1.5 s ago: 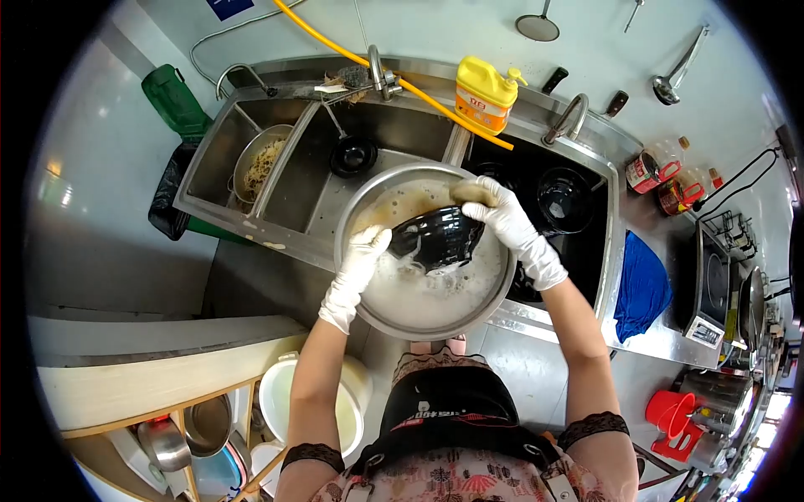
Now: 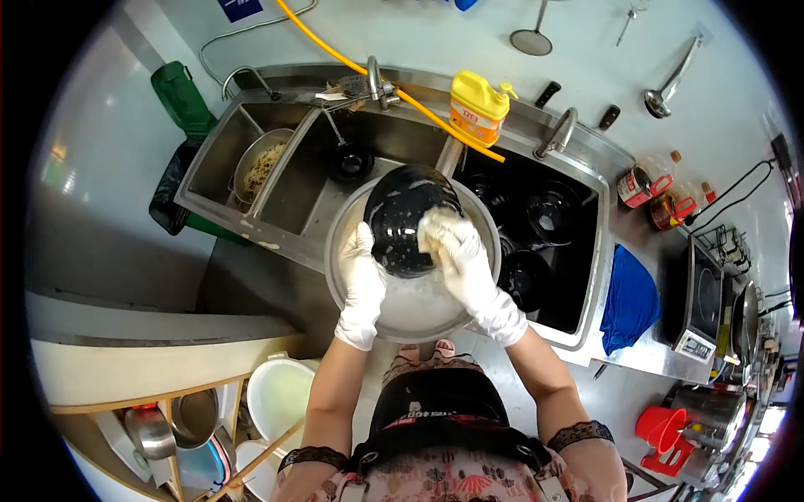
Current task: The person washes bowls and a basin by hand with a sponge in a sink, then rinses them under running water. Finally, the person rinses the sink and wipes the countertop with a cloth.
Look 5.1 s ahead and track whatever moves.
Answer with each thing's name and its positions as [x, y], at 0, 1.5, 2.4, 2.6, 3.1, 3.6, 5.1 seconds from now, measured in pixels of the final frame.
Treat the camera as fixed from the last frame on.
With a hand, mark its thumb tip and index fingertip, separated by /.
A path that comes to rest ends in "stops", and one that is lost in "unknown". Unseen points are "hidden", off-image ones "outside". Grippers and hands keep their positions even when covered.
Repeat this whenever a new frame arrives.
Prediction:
tan dish sponge: [433, 230] [559, 318] [542, 297] [542, 293] [539, 293] [481, 215] [457, 239]
large black ribbed bowl: [350, 163] [350, 163] [336, 158] [335, 154] [319, 148] [301, 135] [426, 240]
left hand: [360, 225]/[373, 218] [337, 170]/[338, 188] [322, 167]/[321, 167] [324, 163]/[321, 150] [307, 161]/[304, 140] [284, 146]/[277, 139] [381, 232]/[386, 231]
right hand: [442, 250]/[430, 227] [557, 301]/[555, 311] [550, 282]/[543, 287] [551, 278]/[544, 283] [552, 277]/[547, 283] [482, 203]/[483, 207] [454, 229]/[454, 217]

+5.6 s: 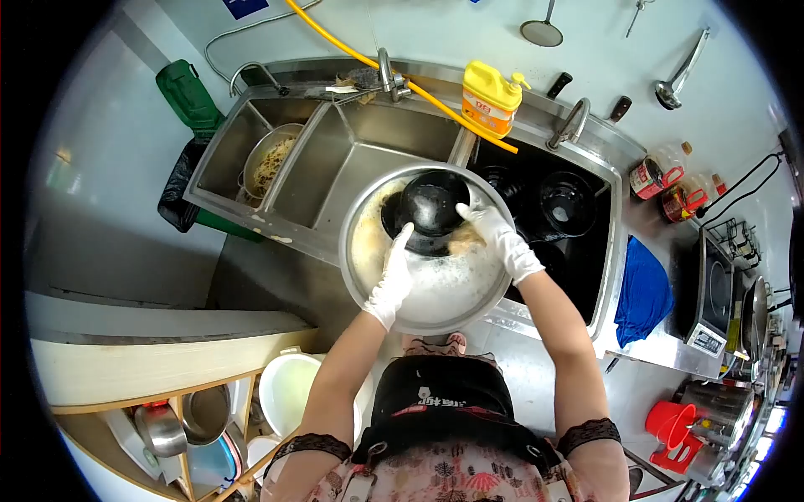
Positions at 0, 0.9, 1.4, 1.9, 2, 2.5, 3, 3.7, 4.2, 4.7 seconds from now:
tan dish sponge: [466, 237] [452, 197] [419, 230] [447, 218] [404, 233] [392, 219] [400, 239] hidden hidden [457, 206]
large black ribbed bowl: [433, 206] [361, 196] [418, 204] [424, 211] [432, 210] [433, 226] [418, 200] [437, 195] [423, 191] [414, 198]
left hand: [409, 227]/[420, 225] [344, 206]/[329, 186] [380, 191]/[391, 189] [381, 202]/[394, 197] [382, 204]/[400, 201] [375, 212]/[393, 211] [354, 200]/[379, 192] [386, 204]/[391, 196] [374, 190]/[394, 178] [364, 191]/[371, 187]
right hand: [459, 210]/[463, 214] [462, 195]/[450, 182] [419, 242]/[408, 221] [437, 226]/[433, 206] [409, 234]/[405, 215] [394, 220]/[391, 205] [401, 256]/[398, 238] [376, 225]/[378, 192] [409, 244]/[411, 205] [452, 228]/[452, 209]

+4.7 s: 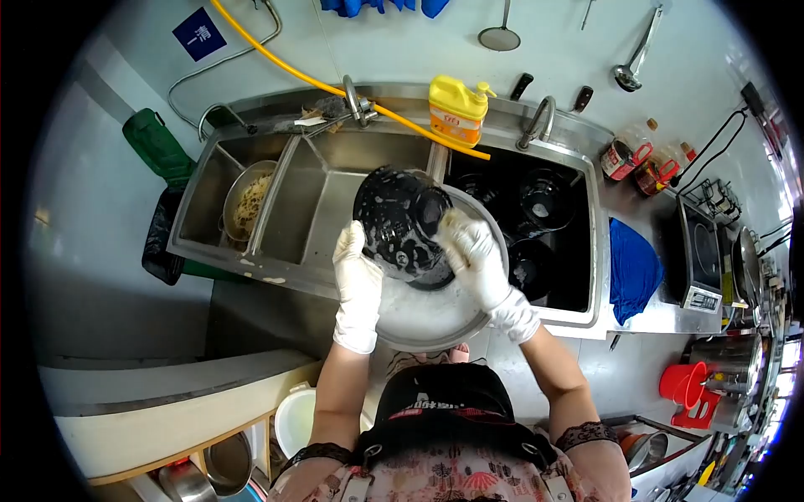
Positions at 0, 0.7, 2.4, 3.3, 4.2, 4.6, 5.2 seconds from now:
tan dish sponge: [448, 226] [562, 273] [433, 250] [439, 212] [441, 248] [460, 228] [449, 243]
large black ribbed bowl: [403, 223] [534, 214] [545, 200] stops
medium black bowl: [422, 257] [422, 257] [422, 239] [438, 245] [432, 243] [424, 237] [405, 230]
left hand: [356, 226]/[362, 220] [537, 270]/[546, 257] [410, 261]/[389, 234] [429, 237]/[419, 216] [405, 230]/[410, 229] [384, 224]/[408, 224] [401, 240]/[406, 223]
right hand: [447, 248]/[445, 230] [552, 261]/[553, 255] [427, 245]/[432, 242] [437, 219]/[438, 198] [432, 257]/[437, 250] [447, 232]/[441, 227] [454, 229]/[447, 216]

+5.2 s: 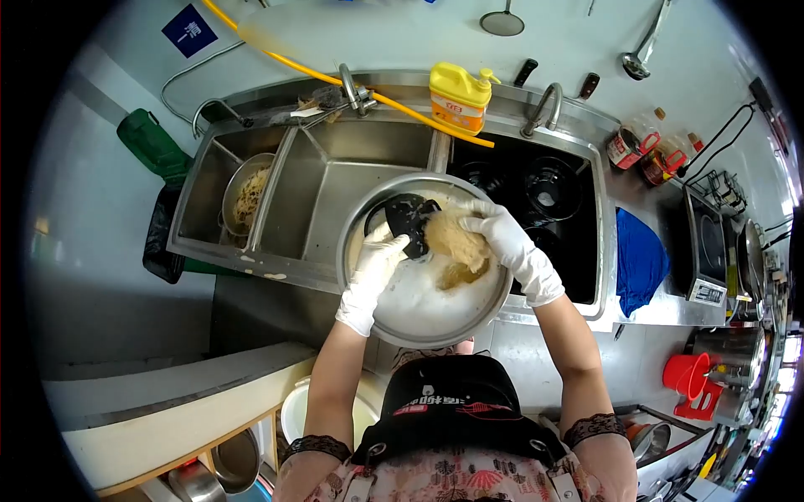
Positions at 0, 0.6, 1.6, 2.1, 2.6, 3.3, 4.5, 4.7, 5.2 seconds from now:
tan dish sponge: [455, 238] [416, 203] [469, 211] [520, 242] [566, 274] [428, 231] [417, 215] [432, 232] [421, 255]
medium black bowl: [408, 225] [434, 240] [434, 212] [493, 202] [537, 257] stops
small black bowl: [387, 225] [387, 225] [387, 225] [387, 225] [387, 225] [416, 226] [424, 242] [423, 235] [429, 239]
left hand: [405, 235]/[409, 217] [419, 250]/[423, 235] [410, 214]/[415, 200] [479, 250]/[492, 237] [390, 240]/[373, 230] [412, 251]/[397, 232] [418, 228]/[405, 213] [405, 218]/[399, 218] [397, 226]/[404, 228]
right hand: [459, 224]/[452, 210] [416, 207]/[409, 191] [472, 211]/[475, 208] [525, 208]/[509, 219] [564, 261]/[561, 259] [429, 247]/[455, 209] [422, 216]/[415, 196] [441, 234]/[440, 228] [420, 249]/[423, 248]

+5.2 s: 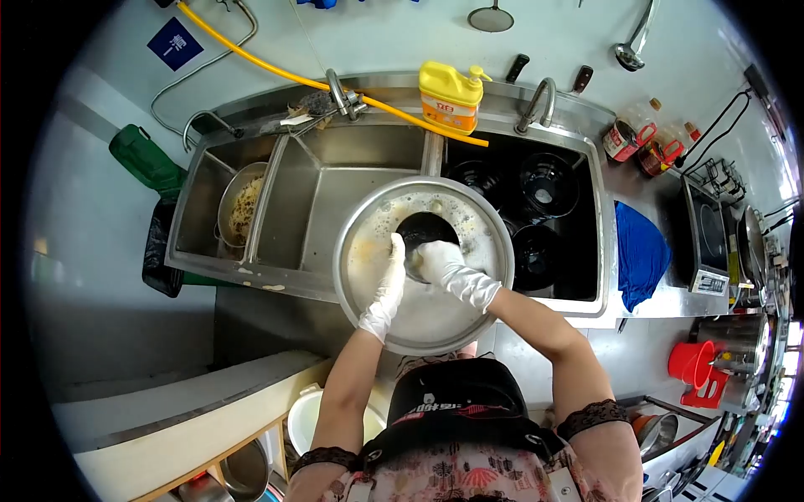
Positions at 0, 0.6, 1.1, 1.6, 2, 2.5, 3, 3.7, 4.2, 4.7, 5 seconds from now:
tan dish sponge: [418, 261] [416, 251] [452, 227] [404, 226] [405, 222] [419, 212] [435, 202] [460, 227] [557, 256] [446, 225] [378, 209]
small black bowl: [426, 243] [414, 234] [398, 244] [409, 252] [412, 253] [422, 237] [426, 240] [428, 238] [541, 223] [531, 257] [532, 258]
left hand: [392, 234]/[400, 235] [371, 223]/[400, 233] [359, 243]/[374, 239] [397, 246]/[395, 234] [396, 249]/[397, 233] [387, 231]/[402, 219] [401, 236]/[406, 227] [415, 244]/[416, 231] [537, 261]/[556, 249] [395, 246]/[395, 237] [332, 253]/[326, 253]
right hand: [417, 255]/[420, 254] [400, 271]/[407, 263] [449, 240]/[452, 233] [408, 237]/[399, 214] [398, 228]/[393, 207] [450, 233]/[452, 205] [429, 207]/[426, 193] [458, 223]/[459, 223] [562, 241]/[561, 238] [558, 245]/[563, 254] [498, 234]/[500, 235]

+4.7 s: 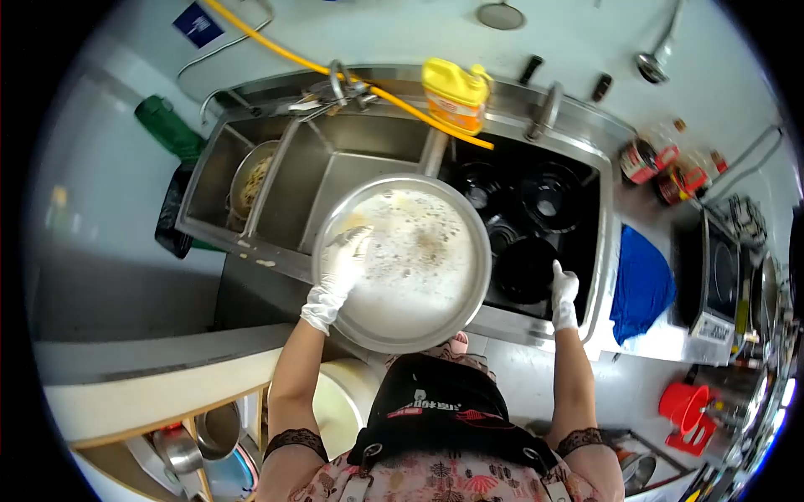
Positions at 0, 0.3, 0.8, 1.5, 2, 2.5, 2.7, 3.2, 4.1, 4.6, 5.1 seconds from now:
round metal basin: [401, 262] [401, 262] [366, 227] [354, 206] [362, 205] [367, 199] stops
tan dish sponge: [438, 225] [374, 201] [374, 201] [374, 201] [374, 201] [374, 201] [374, 201] [374, 201] [374, 201] [374, 201] hidden
left hand: [366, 241]/[368, 232] [315, 239]/[312, 237] [292, 205]/[297, 212] [307, 195]/[304, 202] [319, 185]/[317, 193] [450, 162]/[449, 176] [514, 155]/[521, 160] [525, 141]/[520, 149] [520, 145]/[523, 149] [510, 189]/[508, 192] [608, 243]/[603, 238]
right hand: [552, 262]/[556, 272] [478, 243]/[482, 243] [425, 197]/[427, 198] [389, 177]/[396, 176] [387, 188]/[394, 192] [551, 108]/[550, 105] [553, 132]/[547, 122] [524, 159]/[520, 163] [526, 144]/[523, 139] [585, 212]/[592, 220] [626, 323]/[626, 321]

